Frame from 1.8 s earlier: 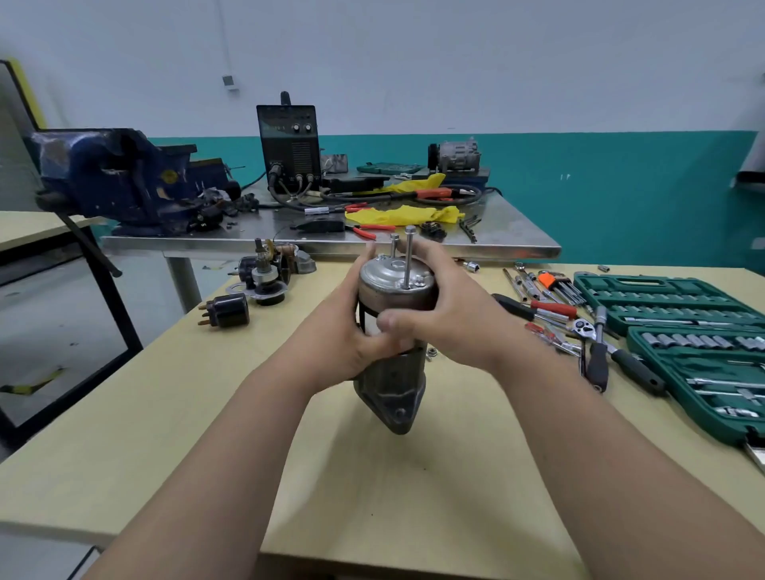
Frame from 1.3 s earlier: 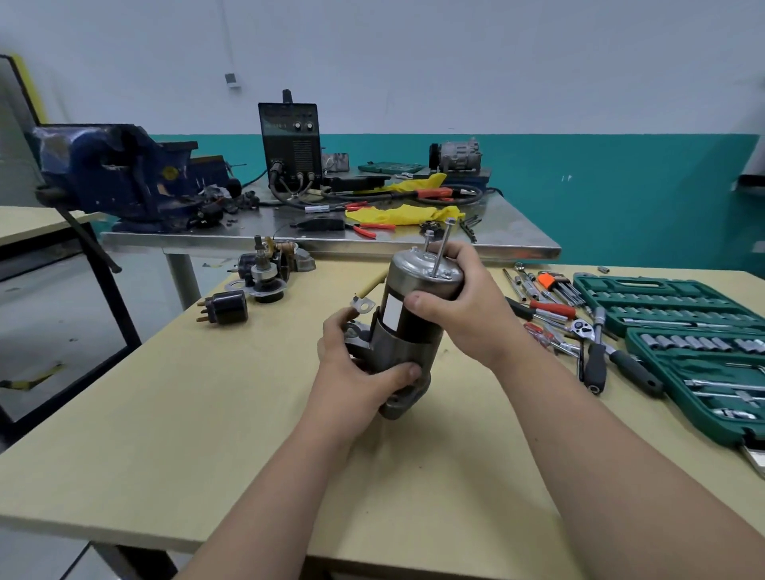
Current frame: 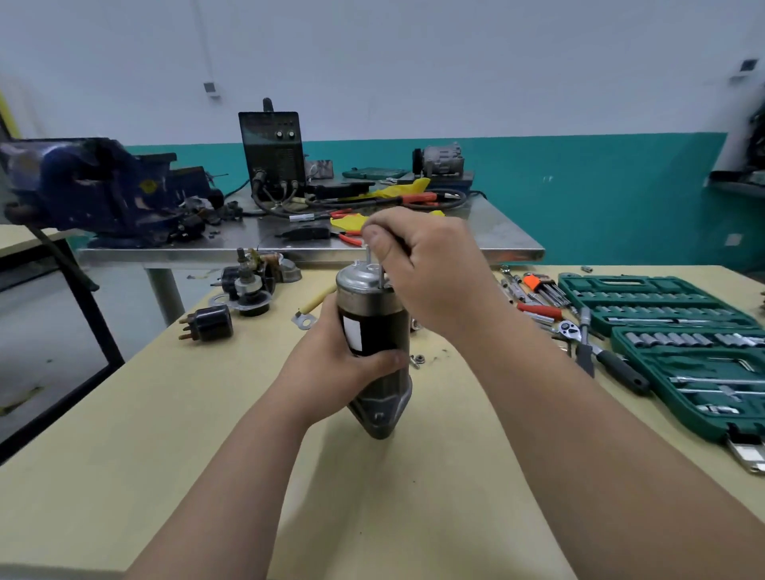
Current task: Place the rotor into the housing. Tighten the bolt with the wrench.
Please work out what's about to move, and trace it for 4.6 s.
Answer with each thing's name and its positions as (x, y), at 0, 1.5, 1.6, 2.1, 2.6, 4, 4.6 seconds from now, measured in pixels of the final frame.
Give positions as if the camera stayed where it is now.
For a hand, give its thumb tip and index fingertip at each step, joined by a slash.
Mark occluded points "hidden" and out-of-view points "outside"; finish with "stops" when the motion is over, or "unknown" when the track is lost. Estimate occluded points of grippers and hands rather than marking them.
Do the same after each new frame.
starter motor: (375, 347) (428, 350) (427, 346) (422, 355) (356, 359) (351, 356) (348, 349)
black-handled socket driver: (585, 354) (585, 354) (585, 354) (590, 346) (605, 343) hidden (488, 334)
long chrome socket: (585, 316) (585, 316) (585, 316) (592, 317) (584, 322) hidden (443, 294)
long steel bolt: (381, 275) (454, 261) (445, 266) (493, 333) (429, 387) (426, 383) (427, 372)
long steel bolt: (368, 254) (388, 260) (391, 257) (469, 293) (427, 348) (422, 343) (429, 339)
left hand: (406, 358)/(376, 299) (442, 362)/(409, 324) (457, 351)/(419, 312) (458, 374)/(436, 319) (381, 388)/(392, 337) (385, 381)/(389, 330) (433, 326)/(413, 299)
right hand: (369, 222)/(361, 229) (421, 294)/(448, 266) (415, 305)/(441, 271) (577, 343)/(607, 353) (610, 352)/(596, 369) (534, 323)/(542, 326) (438, 297)/(438, 299)

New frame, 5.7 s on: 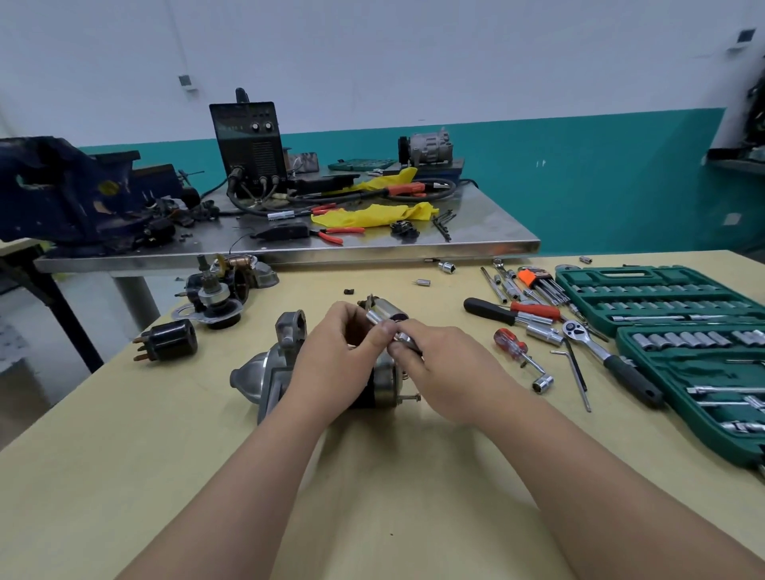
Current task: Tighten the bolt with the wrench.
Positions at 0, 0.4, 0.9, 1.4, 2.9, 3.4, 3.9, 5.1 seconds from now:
green-handled ratchet wrench: (611, 361) (611, 361) (611, 361) (563, 333) (477, 379) (483, 341) (492, 341) (501, 365)
black-handled socket driver: (412, 347) (430, 344) (436, 372) stops
long chrome socket: (380, 319) (403, 344) (418, 352) (418, 337) (412, 331) (436, 388) stops
left hand: (389, 319)/(374, 333) (394, 333)/(395, 344) (408, 349)/(398, 348) (401, 343)/(394, 343) (398, 323)/(389, 360) (426, 405)/(414, 377) (420, 403)/(412, 387) (423, 390)/(417, 382)
right hand: (390, 339)/(385, 338) (408, 347)/(417, 361) (500, 315)/(502, 300) (581, 336)/(574, 322) (469, 352)/(430, 311) (443, 361)/(449, 383) (451, 360)/(449, 383) (449, 399)/(449, 377)

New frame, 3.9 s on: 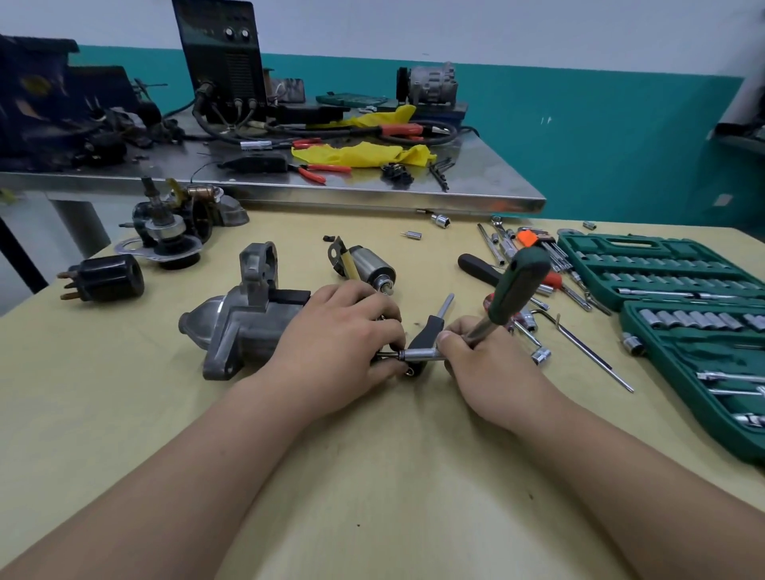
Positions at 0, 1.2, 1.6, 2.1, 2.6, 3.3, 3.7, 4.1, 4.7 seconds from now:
starter motor: (277, 329) (283, 328) (283, 327) (278, 322) (270, 319) (279, 322) (282, 321) (306, 321) (295, 318)
green-handled ratchet wrench: (502, 309) (512, 339) (498, 317) (476, 312) (482, 382) (451, 394) (482, 366) (507, 360) (481, 299)
long chrome socket: (418, 354) (416, 357) (422, 357) (405, 358) (387, 353) (378, 359) (400, 353) (417, 350) (429, 341)
long steel bolt: (387, 354) (394, 354) (396, 352) (377, 355) (369, 355) (357, 356) (379, 351) hidden hidden
left hand: (402, 371)/(394, 352) (407, 357)/(400, 347) (409, 358)/(404, 342) (393, 370)/(388, 339) (388, 354)/(377, 341) (315, 327)/(295, 234) (265, 250)/(253, 283) (359, 317)/(328, 233) (426, 339)/(398, 335)
right hand: (442, 326)/(437, 351) (437, 370)/(439, 345) (436, 361)/(443, 358) (423, 364)/(416, 358) (416, 364)/(397, 331) (400, 388)/(393, 357) (423, 368)/(408, 344) (443, 362)/(430, 340) (437, 349)/(429, 332)

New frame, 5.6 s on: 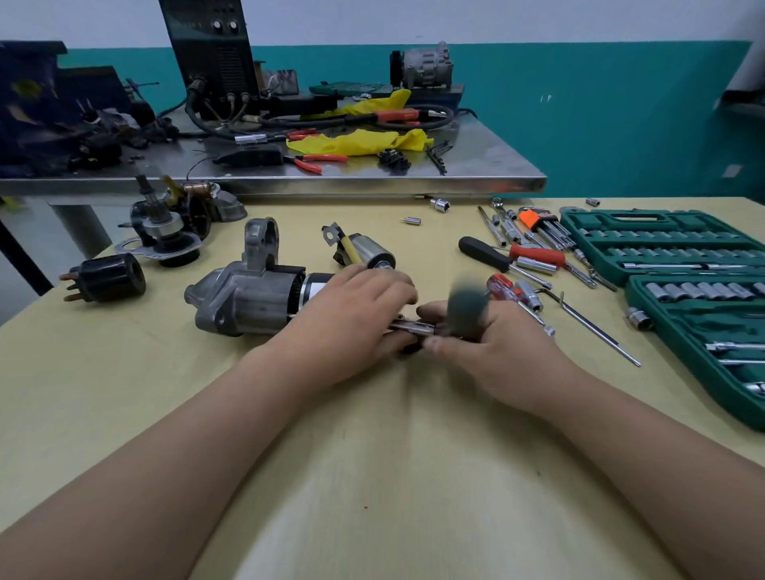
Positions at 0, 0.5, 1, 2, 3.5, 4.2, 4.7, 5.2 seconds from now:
starter motor: (290, 301) (287, 302) (286, 302) (285, 299) (410, 289) (376, 308) (369, 329) (367, 317)
green-handled ratchet wrench: (463, 313) (455, 256) (459, 259) (445, 278) (481, 344) stops
long chrome socket: (412, 326) (415, 328) (409, 330) (426, 331) (482, 388) stops
long steel bolt: hidden hidden hidden hidden hidden (442, 162) (435, 178) (428, 175)
long steel bolt: hidden hidden hidden hidden (452, 149) (333, 165) (319, 184) (315, 161)
left hand: (412, 326)/(400, 302) (400, 330)/(393, 317) (395, 329)/(391, 319) (392, 338)/(396, 292) (448, 426)/(308, 285) (391, 363)/(380, 257) (404, 374)/(404, 297) (430, 320)/(398, 223)
right hand: (423, 340)/(410, 322) (424, 308)/(420, 325) (415, 322)/(409, 321) (436, 305)/(435, 333) (464, 163)/(459, 172) (351, 218)/(355, 156) (342, 268)/(345, 182) (383, 205)/(370, 173)

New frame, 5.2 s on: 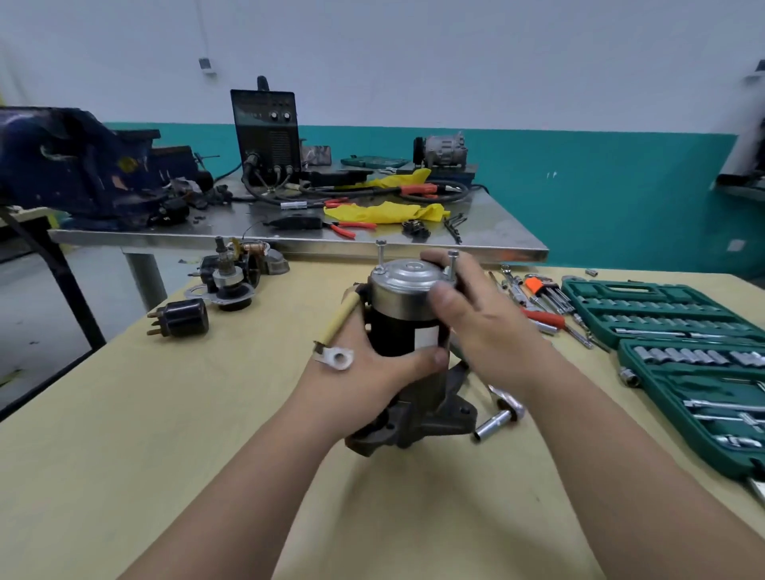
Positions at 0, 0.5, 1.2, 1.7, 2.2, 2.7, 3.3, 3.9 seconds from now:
green-handled ratchet wrench: (500, 396) (482, 369) (503, 394) (503, 394) hidden hidden hidden hidden
long steel bolt: (453, 263) (417, 276) (419, 282) hidden hidden hidden (455, 262) hidden
long steel bolt: (380, 251) (373, 255) (404, 251) (367, 265) hidden hidden hidden hidden
left hand: (452, 360)/(431, 292) (440, 356)/(410, 303) (369, 250)/(343, 288) (375, 227)/(366, 242) (370, 231)/(375, 243) (400, 231)/(384, 247) (406, 230)/(401, 239) (399, 235)/(398, 242)
right hand: (425, 283)/(413, 258) (488, 425)/(475, 407) (399, 260)/(413, 278) (404, 226)/(408, 244) (422, 225)/(411, 241) (445, 238)/(432, 244) (458, 237)/(437, 246) (446, 239)/(433, 249)

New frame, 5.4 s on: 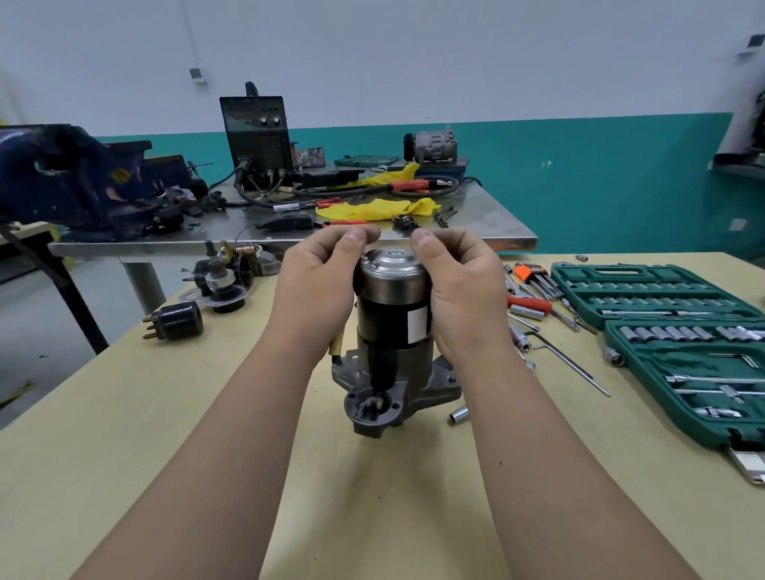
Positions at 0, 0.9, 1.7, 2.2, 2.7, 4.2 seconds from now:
long steel bolt: (362, 257) (365, 257) (369, 259) (382, 256) (372, 262) (380, 261)
left hand: (358, 227)/(379, 232) (363, 227)/(378, 236) (362, 233)/(387, 237) (371, 233)/(391, 241) (371, 230)/(374, 238) (382, 229)/(399, 242)
right hand: (412, 231)/(414, 239) (414, 235)/(414, 243) (432, 235)/(414, 239) (433, 236)/(426, 243) (431, 238)/(417, 240) (437, 235)/(424, 239)

